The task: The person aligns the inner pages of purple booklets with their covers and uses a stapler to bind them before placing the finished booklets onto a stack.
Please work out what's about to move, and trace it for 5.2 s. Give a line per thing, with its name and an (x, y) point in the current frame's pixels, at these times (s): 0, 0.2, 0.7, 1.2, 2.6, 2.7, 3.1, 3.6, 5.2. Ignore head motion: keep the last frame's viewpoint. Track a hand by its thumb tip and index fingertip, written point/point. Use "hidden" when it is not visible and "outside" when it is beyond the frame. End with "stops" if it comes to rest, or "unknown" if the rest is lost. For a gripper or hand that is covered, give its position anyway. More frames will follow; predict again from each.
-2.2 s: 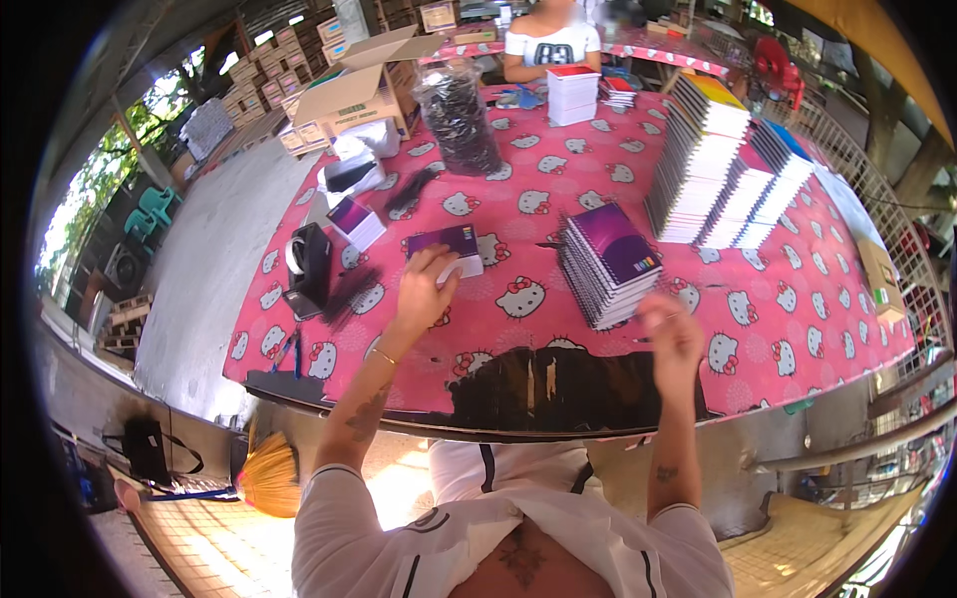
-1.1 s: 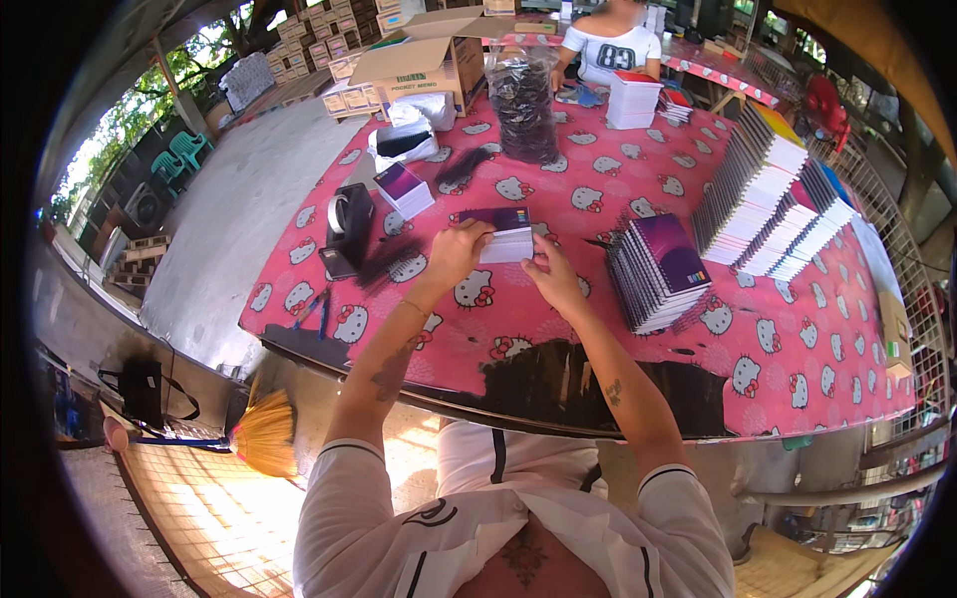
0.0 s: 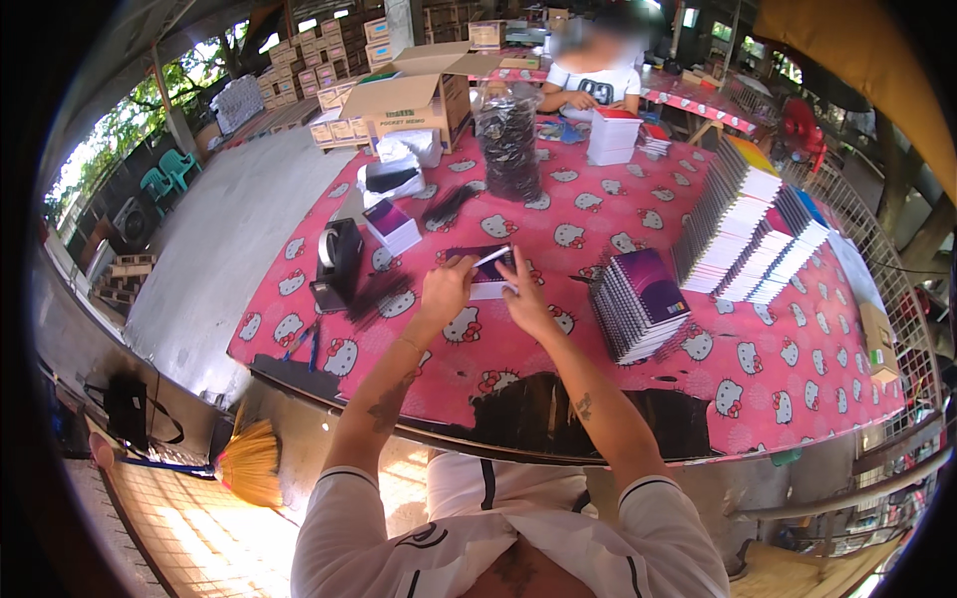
purple booklet: (481, 259) (488, 257) (506, 358) (506, 367) (507, 366) (507, 367) (506, 366) (512, 369) (502, 391)
black spiral coil: hidden hidden hidden hidden (439, 351) (441, 356) (448, 352) (465, 347) (479, 373)
left hand: (473, 271)/(474, 259) (472, 260)/(478, 246) (481, 348)/(477, 323) (409, 310)/(407, 302) (448, 356)/(449, 341) (448, 360)/(450, 344) (458, 353)/(454, 346) (495, 400)/(477, 361) (496, 421)/(469, 375)
right hand: (502, 286)/(520, 243) (507, 286)/(540, 239) (512, 358)/(512, 345) (516, 372)/(510, 355) (517, 369)/(508, 354) (515, 370)/(506, 355) (516, 370)/(508, 355) (518, 369)/(510, 355) (505, 397)/(496, 375)

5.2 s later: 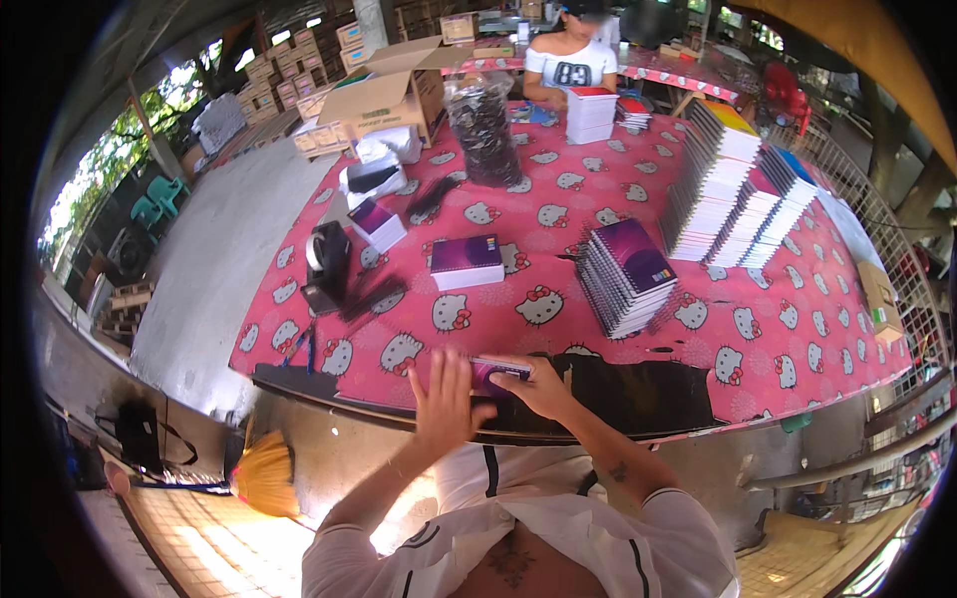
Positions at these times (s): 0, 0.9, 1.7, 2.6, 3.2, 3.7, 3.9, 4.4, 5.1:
purple booklet: (490, 375) (484, 382) (495, 378) (594, 300) (627, 250) stops
purple booklet: (465, 254) (465, 254) (465, 254) (465, 254) (465, 254) (465, 250) (457, 246) (498, 349) (501, 348)
black spiral coil: (467, 360) (477, 373) (492, 370) (619, 279) (608, 258) stops
black spiral coil: hidden hidden hidden hidden hidden hidden hidden (360, 294) (438, 353)
left hand: (487, 406)/(455, 363) (508, 401)/(479, 349) (504, 381)/(504, 364) (594, 281)/(598, 250) (557, 225)/(555, 211) (458, 269)/(459, 260) (448, 259)/(451, 252) (383, 300)/(378, 293) (452, 350)/(453, 336)
right hand: (492, 381)/(481, 360) (495, 390)/(485, 371) (501, 389)/(498, 370) (602, 318)/(610, 268) (624, 275)/(638, 245) (522, 303)/(529, 268) (500, 290)/(516, 253) (515, 349)/(512, 329) (513, 352)/(508, 339)

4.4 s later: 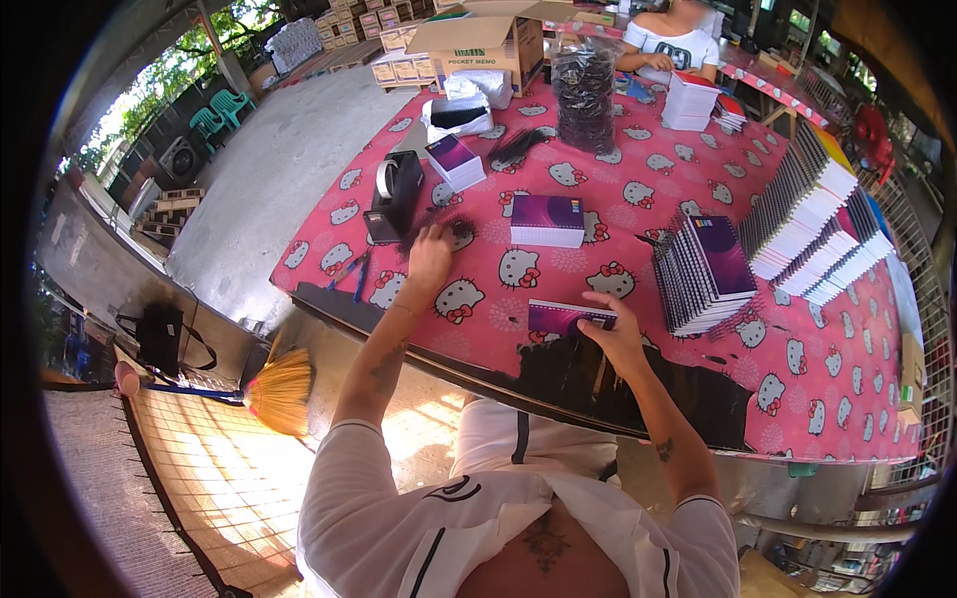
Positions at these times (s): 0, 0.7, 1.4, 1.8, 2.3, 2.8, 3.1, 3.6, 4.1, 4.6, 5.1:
purple booklet: (570, 318) (573, 318) (573, 324) (572, 337) (568, 338) (565, 343) (564, 346) (564, 341) (566, 337) (552, 347) (550, 350)
black spiral coil: (438, 227) (510, 307) (528, 299) (527, 308) (530, 314) (530, 321) (530, 323) (533, 317) (540, 309) (535, 332) (542, 336)
left hand: (460, 239)/(456, 231) (526, 307)/(530, 293) (544, 315)/(547, 293) (545, 332)/(538, 300) (543, 327)/(537, 314) (538, 338)/(536, 322) (537, 338)/(534, 323) (538, 330)/(529, 310) (558, 362)/(531, 300) (545, 366)/(540, 323) (566, 385)/(552, 329)
right hand: (586, 323)/(588, 302) (584, 325)/(581, 311) (582, 330)/(579, 317) (580, 338)/(578, 322) (580, 342)/(575, 325) (577, 345)/(572, 328) (576, 347)/(570, 329) (571, 343)/(566, 325) (568, 337)/(567, 319) (558, 355)/(554, 338) (557, 354)/(554, 334)

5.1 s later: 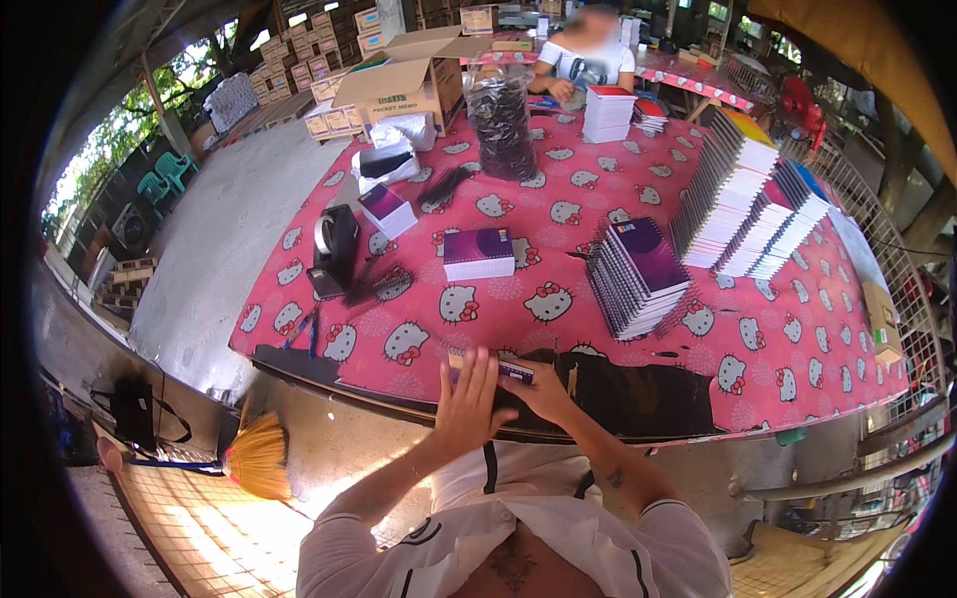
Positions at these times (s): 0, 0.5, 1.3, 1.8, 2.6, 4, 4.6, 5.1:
purple booklet: (492, 378) (492, 374) (496, 375) (493, 369) (646, 251) stops
black spiral coil: (481, 366) (488, 363) (492, 367) (494, 360) (624, 257) stops
left hand: (515, 408)/(490, 358) (521, 406)/(495, 353) (511, 376)/(509, 364) (509, 379)/(507, 365) (623, 274)/(640, 266) (467, 254)/(466, 247) (475, 256)/(474, 247) (477, 258)/(474, 249)
right hand: (500, 380)/(494, 363) (498, 378)/(493, 360) (500, 384)/(502, 370) (530, 377)/(529, 371) (664, 291)/(678, 261) (510, 266)/(506, 245) stops

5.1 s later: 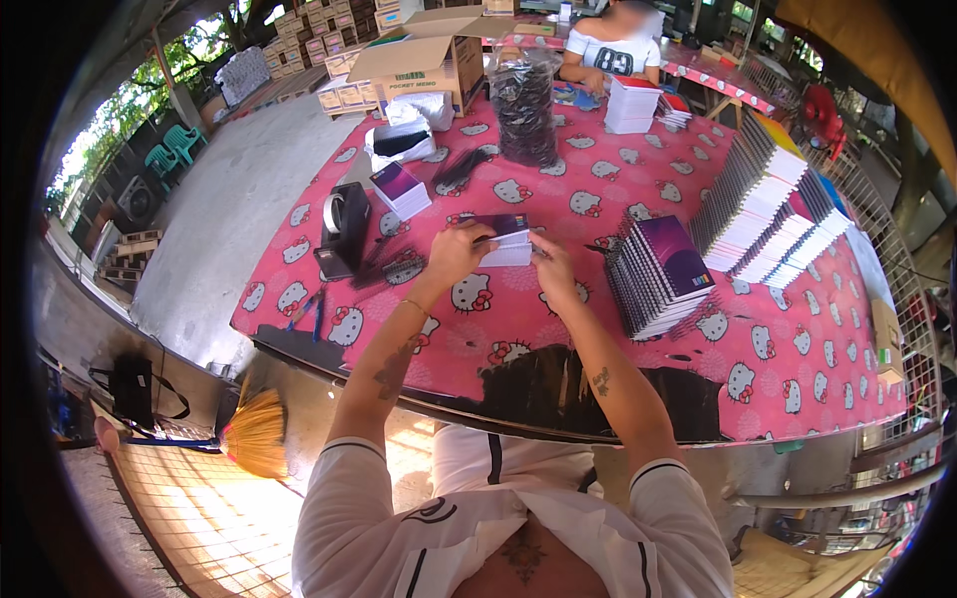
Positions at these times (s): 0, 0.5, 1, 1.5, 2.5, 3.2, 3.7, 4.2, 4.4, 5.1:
purple booklet: (495, 229) (494, 229) (490, 228) (507, 316) (522, 318) (523, 320) (518, 337) (522, 347) (523, 351) (523, 355)
black spiral coil: hidden hidden hidden hidden (428, 290) (458, 303) (472, 312) (481, 323) (483, 328) (473, 331)
left hand: (495, 245)/(492, 235) (498, 244)/(490, 235) (493, 242)/(487, 228) (493, 311)/(498, 294) (444, 289)/(444, 278) (471, 306)/(468, 298) (486, 322)/(486, 309) (494, 336)/(490, 322) (495, 341)/(488, 330) (488, 348)/(483, 333)
right hand: (532, 255)/(528, 232) (530, 254)/(526, 233) (515, 243)/(533, 204) (516, 314)/(526, 269) (536, 323)/(528, 308) (535, 324)/(528, 310) (533, 337)/(525, 320) (534, 347)/(524, 328) (536, 350)/(526, 331) (531, 356)/(523, 338)

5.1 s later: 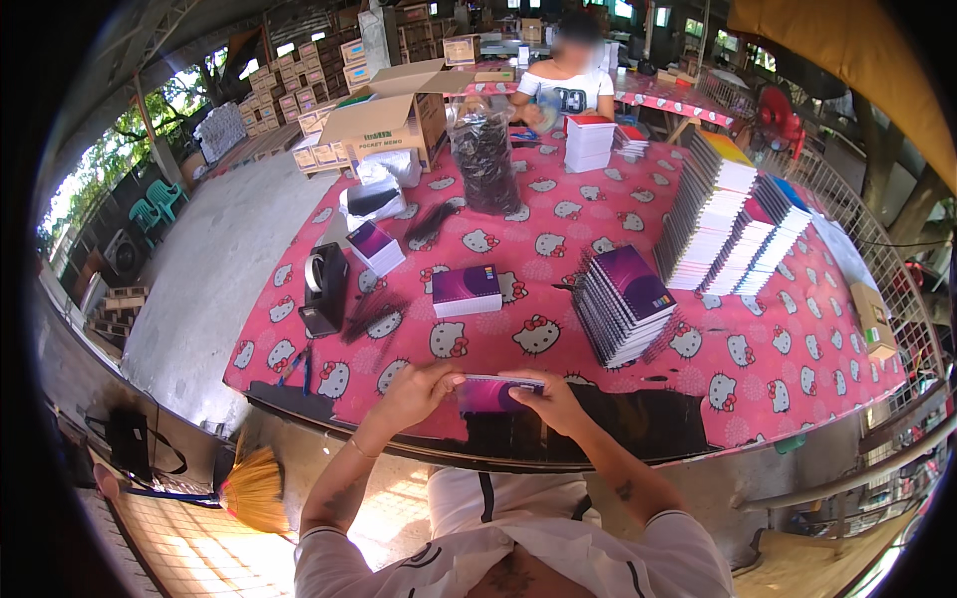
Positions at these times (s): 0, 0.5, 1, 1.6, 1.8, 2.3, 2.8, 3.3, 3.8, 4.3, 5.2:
purple booklet: (499, 393) (497, 404) (501, 397) (498, 396) (494, 400) (487, 406) stops
black spiral coil: (452, 375) (456, 382) (466, 369) (474, 379) (477, 389) (484, 395) (478, 399) (488, 397) (482, 400) (488, 402) (502, 395)
left hand: (467, 390)/(461, 377) (468, 385)/(462, 366) (490, 408)/(465, 364) (509, 434)/(480, 383) (488, 415)/(476, 375) (514, 440)/(489, 388) (521, 441)/(508, 394) (510, 409)/(506, 402) (516, 407)/(514, 397) (517, 411)/(517, 397) (519, 422)/(515, 409)
right hand: (510, 394)/(501, 378) (510, 403)/(502, 385) (512, 398)/(506, 379) (507, 399)/(501, 381) (504, 411)/(495, 392) (500, 415)/(494, 398) (500, 416)/(494, 401) (526, 416)/(525, 399) (526, 412)/(524, 398) (528, 410)/(528, 391) (532, 415)/(528, 401)

